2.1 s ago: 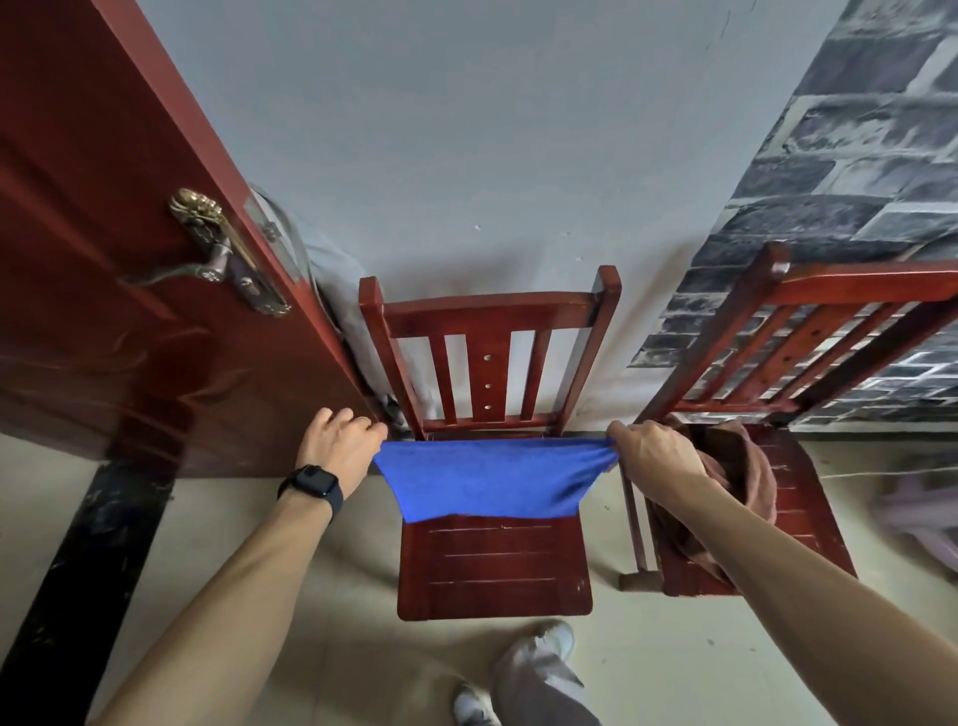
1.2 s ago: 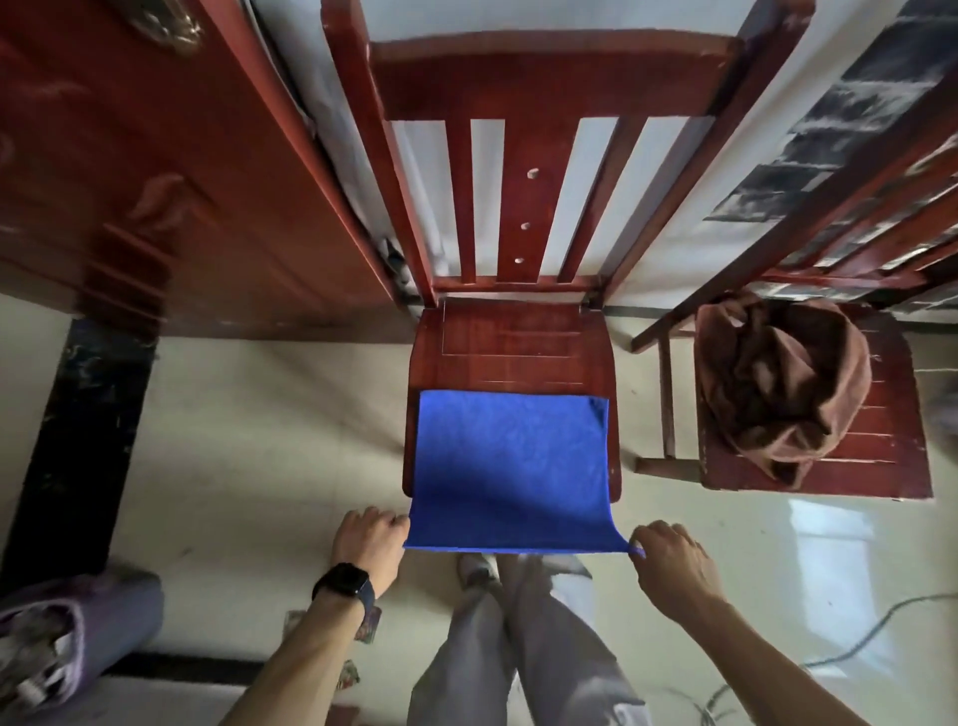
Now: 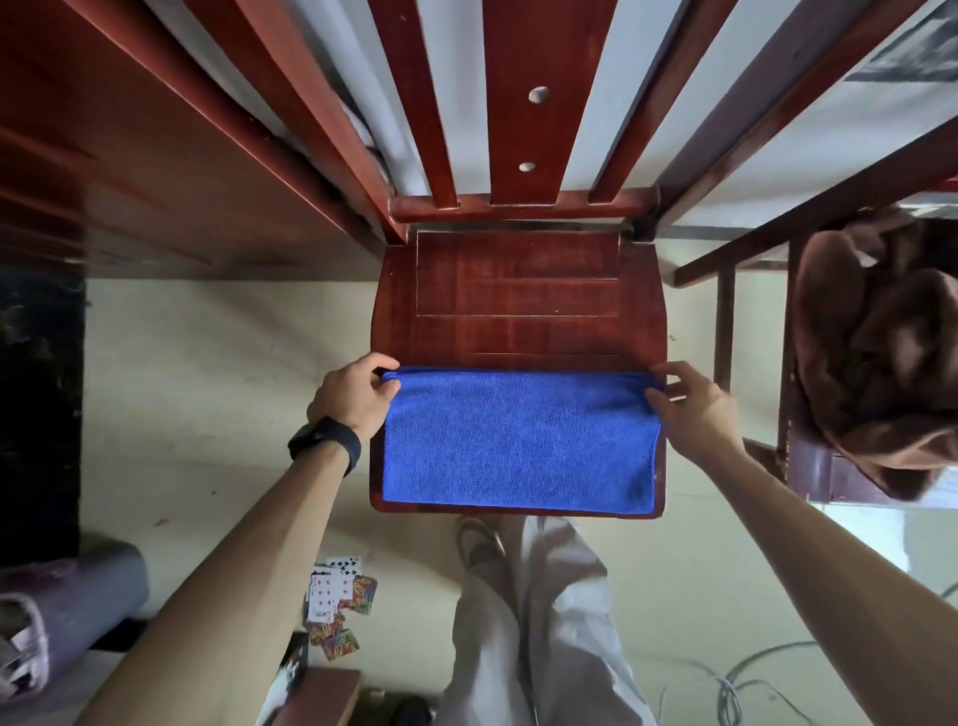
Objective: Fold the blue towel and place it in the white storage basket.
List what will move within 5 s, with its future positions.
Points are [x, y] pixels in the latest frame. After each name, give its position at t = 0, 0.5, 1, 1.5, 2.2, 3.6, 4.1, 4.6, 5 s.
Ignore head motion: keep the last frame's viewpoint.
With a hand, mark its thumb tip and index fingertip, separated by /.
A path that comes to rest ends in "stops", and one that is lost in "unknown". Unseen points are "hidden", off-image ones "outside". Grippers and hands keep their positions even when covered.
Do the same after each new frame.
blue towel: [521, 440] [526, 405] [536, 431] [538, 281] [524, 399] [536, 365] [535, 476] [540, 444] [539, 412]
left hand: [394, 378]/[396, 365] [368, 355]/[359, 349] [327, 425]/[309, 424] [333, 325]/[323, 320] [428, 437]/[424, 402] [487, 481]/[477, 484] [464, 593]/[456, 585] [472, 501]/[460, 492] [477, 356]/[473, 383]
right hand: [653, 389]/[651, 375] [683, 380]/[692, 370] [754, 453]/[765, 442] [760, 330]/[756, 308] [603, 433]/[614, 405] [595, 484]/[605, 480] [605, 621]/[586, 605] [619, 514]/[619, 502] [616, 365]/[612, 365]

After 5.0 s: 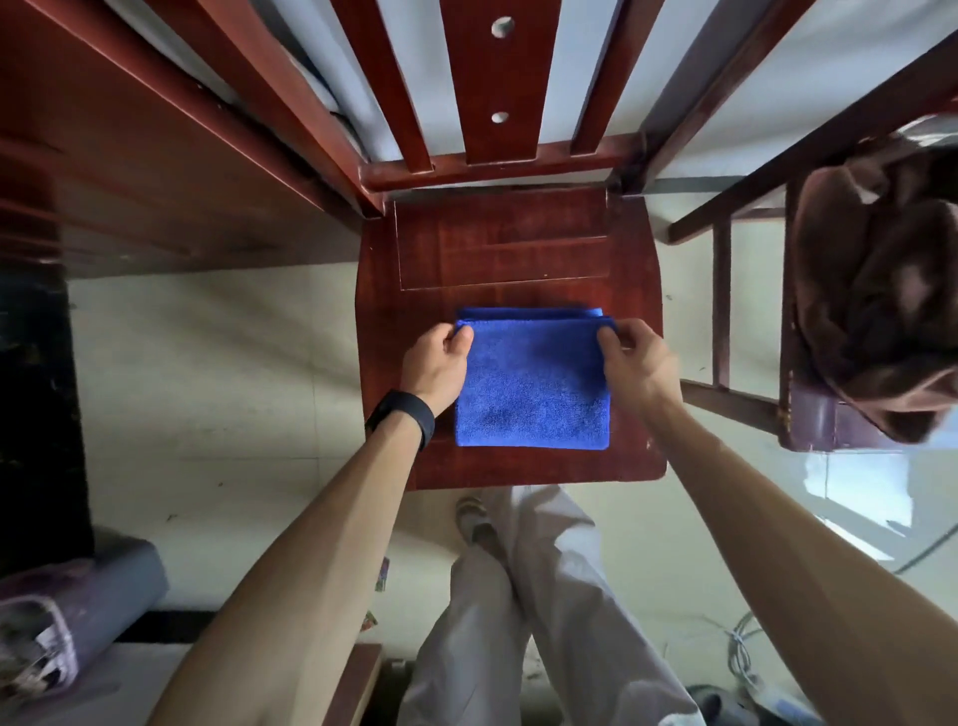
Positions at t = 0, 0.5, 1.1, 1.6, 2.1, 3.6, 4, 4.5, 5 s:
left hand: [465, 327]/[463, 355] [471, 310]/[461, 337] [531, 383]/[514, 321] [474, 361]/[451, 357] [482, 358]/[465, 350] unknown
right hand: [609, 327]/[605, 326] [607, 317]/[607, 328] [549, 377]/[577, 326] [586, 359]/[606, 350] [587, 361]/[604, 345] unknown

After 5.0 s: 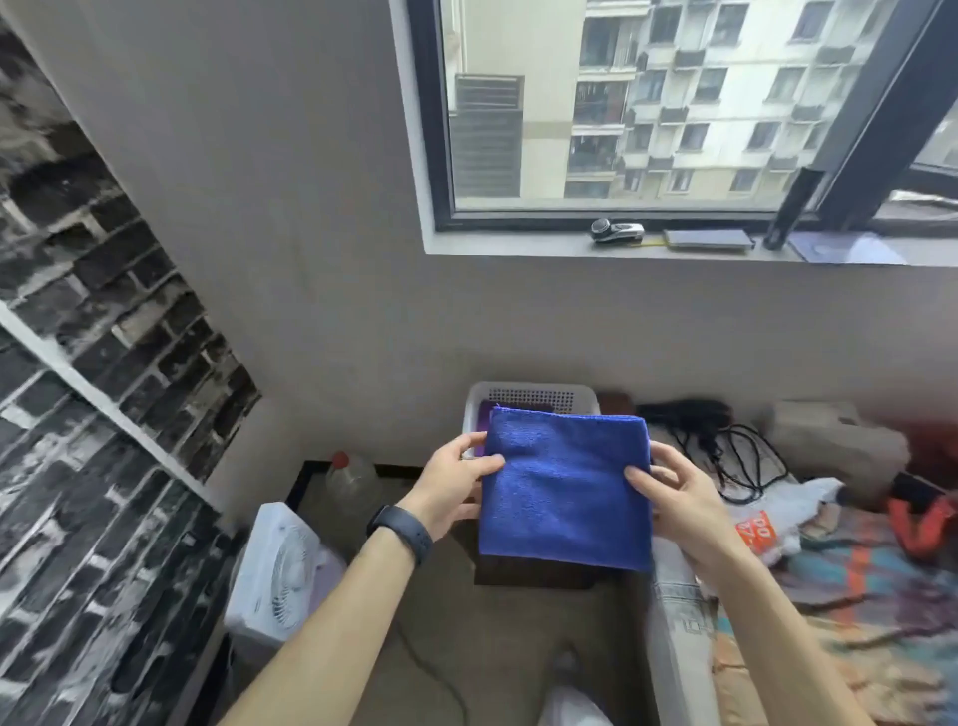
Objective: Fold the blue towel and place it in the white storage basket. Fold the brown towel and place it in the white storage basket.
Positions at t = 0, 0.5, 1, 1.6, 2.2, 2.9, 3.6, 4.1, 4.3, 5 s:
blue towel: [566, 488] [542, 464] [522, 414] [518, 414] [521, 407] [515, 423] [501, 402] [501, 402] hidden hidden
left hand: [504, 457]/[502, 441] [499, 447]/[504, 448] [493, 405]/[490, 404] [487, 401]/[479, 401] [512, 418]/[509, 401] [514, 445]/[512, 412] [480, 436]/[468, 425] [255, 678]/[209, 691] outside unknown
right hand: [627, 471]/[622, 448] [576, 450]/[571, 451] [553, 410]/[551, 406] [547, 409]/[549, 410] [541, 411]/[551, 402] [527, 437]/[536, 418] [540, 416]/[535, 395] [292, 548]/[259, 550] outside unknown

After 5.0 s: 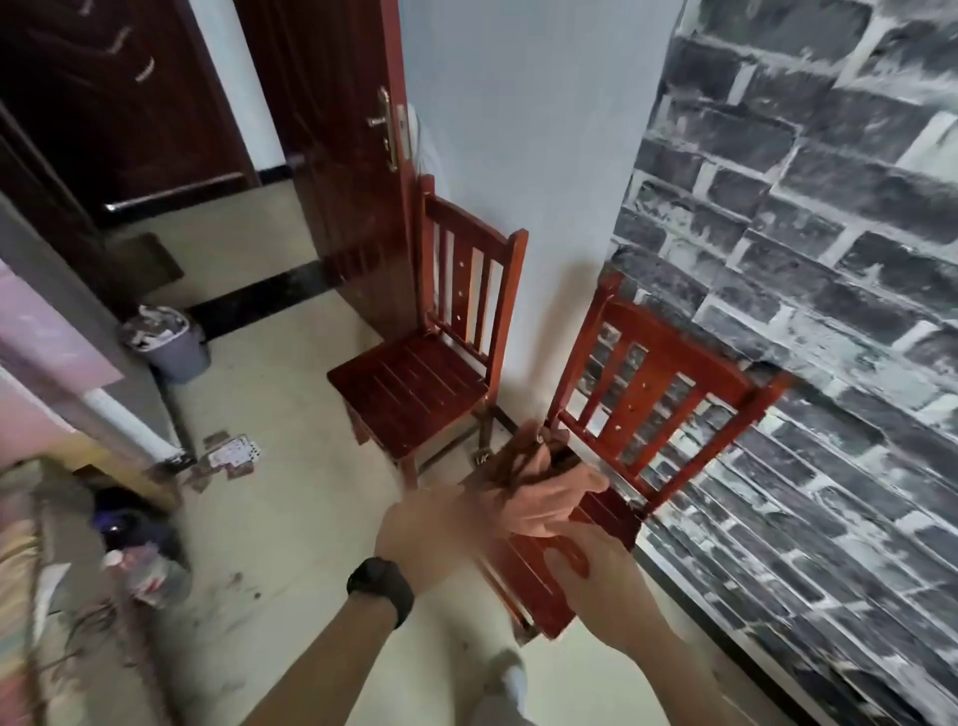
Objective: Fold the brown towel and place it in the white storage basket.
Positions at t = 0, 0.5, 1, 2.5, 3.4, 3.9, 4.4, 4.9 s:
brown towel: [542, 482] [542, 482] [538, 486] [508, 358] [339, 245] [365, 253] [403, 292] [376, 299]
left hand: [465, 517]/[462, 481] [435, 465]/[436, 460] [433, 438]/[440, 420] [490, 275]/[496, 266] [350, 139]/[358, 149] [348, 141]/[357, 159] [375, 166]/[402, 180] [359, 174]/[383, 187]
right hand: [556, 556]/[543, 537] [511, 495]/[509, 492] [516, 492]/[519, 508] [547, 268]/[548, 273] [342, 178]/[343, 175] [395, 163]/[400, 154] [408, 334]/[404, 344] [383, 340]/[376, 342]

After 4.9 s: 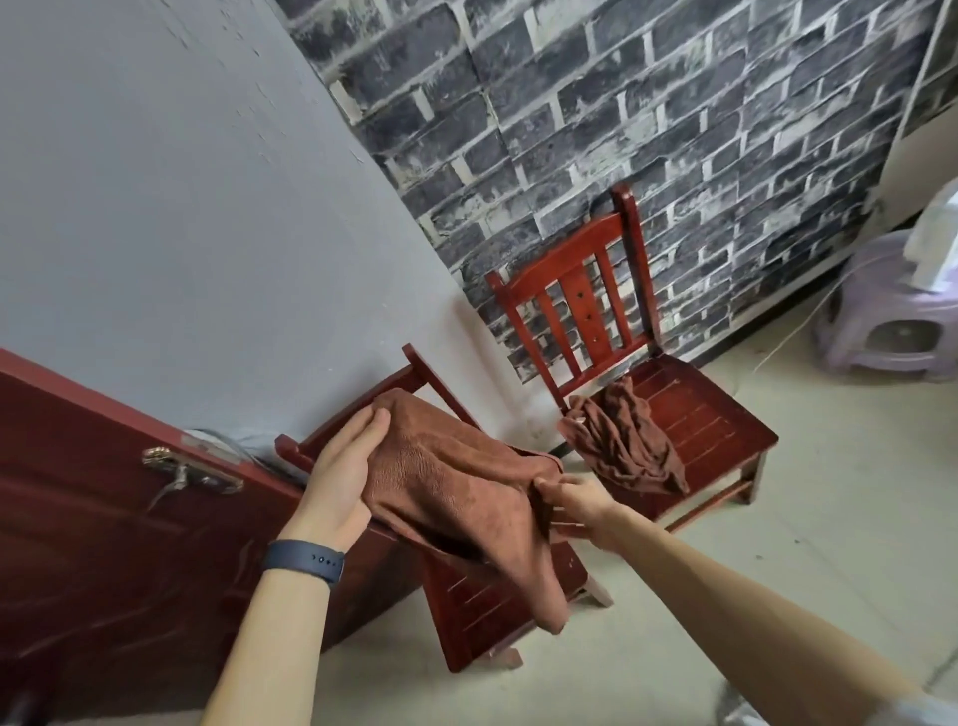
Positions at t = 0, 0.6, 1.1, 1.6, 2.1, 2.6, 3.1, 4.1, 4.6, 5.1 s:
brown towel: [467, 497] [435, 515] [389, 502] [323, 520] [283, 501] [268, 499] [388, 607] [467, 549] [476, 546] [482, 549]
left hand: [388, 412]/[398, 401] [295, 502]/[309, 499] [228, 518]/[245, 503] [169, 550]/[159, 542] [154, 545]/[141, 524] [123, 526]/[118, 516] [305, 672]/[302, 655] [396, 538]/[399, 541] [402, 528]/[402, 529] [452, 611]/[445, 622]
right hand: [535, 485]/[538, 495] [507, 385]/[521, 394] [443, 360]/[450, 363] [372, 374]/[379, 370] [348, 369]/[326, 343] [342, 371]/[340, 348] [486, 557]/[479, 545] [495, 465]/[498, 465] [497, 459]/[500, 455] [540, 551]/[551, 544]

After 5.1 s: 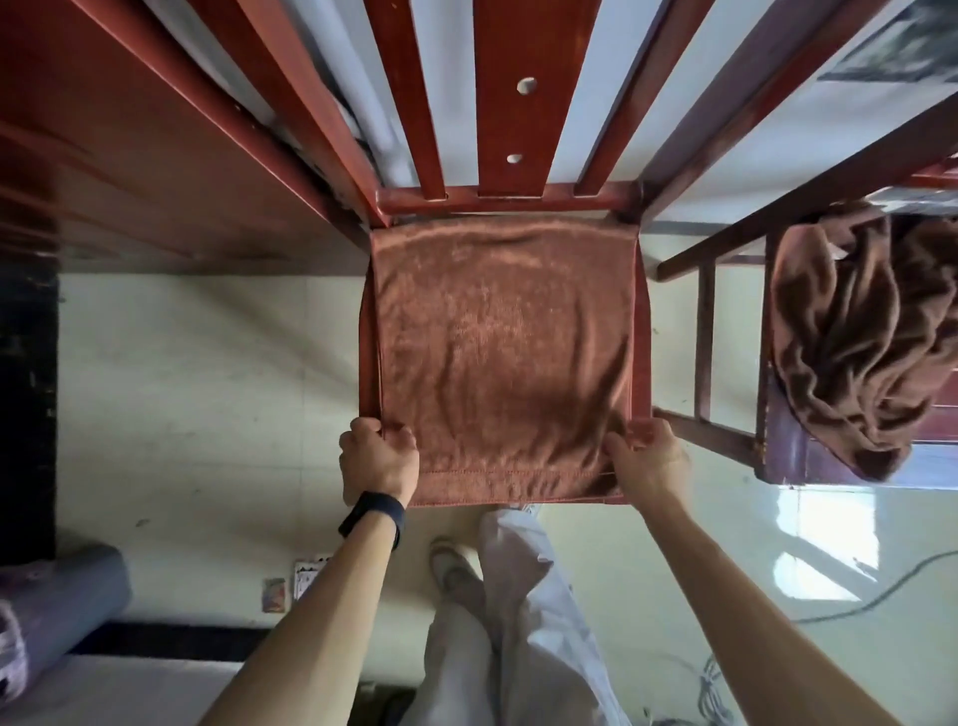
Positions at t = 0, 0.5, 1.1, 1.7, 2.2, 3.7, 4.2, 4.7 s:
brown towel: [504, 359] [506, 356] [506, 369] [507, 371] [506, 369] [544, 692] [545, 346] [526, 377]
left hand: [404, 427]/[382, 430] [387, 461]/[380, 465] [370, 459]/[368, 457] [383, 497]/[383, 504] [395, 486]/[401, 511] [162, 641]/[107, 675] [229, 292]/[192, 269] [334, 531]/[308, 513]
right hand: [612, 435]/[627, 427] [620, 464]/[632, 463] [624, 465]/[630, 465] [624, 491]/[635, 498] [611, 485]/[618, 489] [926, 713]/[939, 700] outside/[944, 275] [749, 496]/[749, 477]

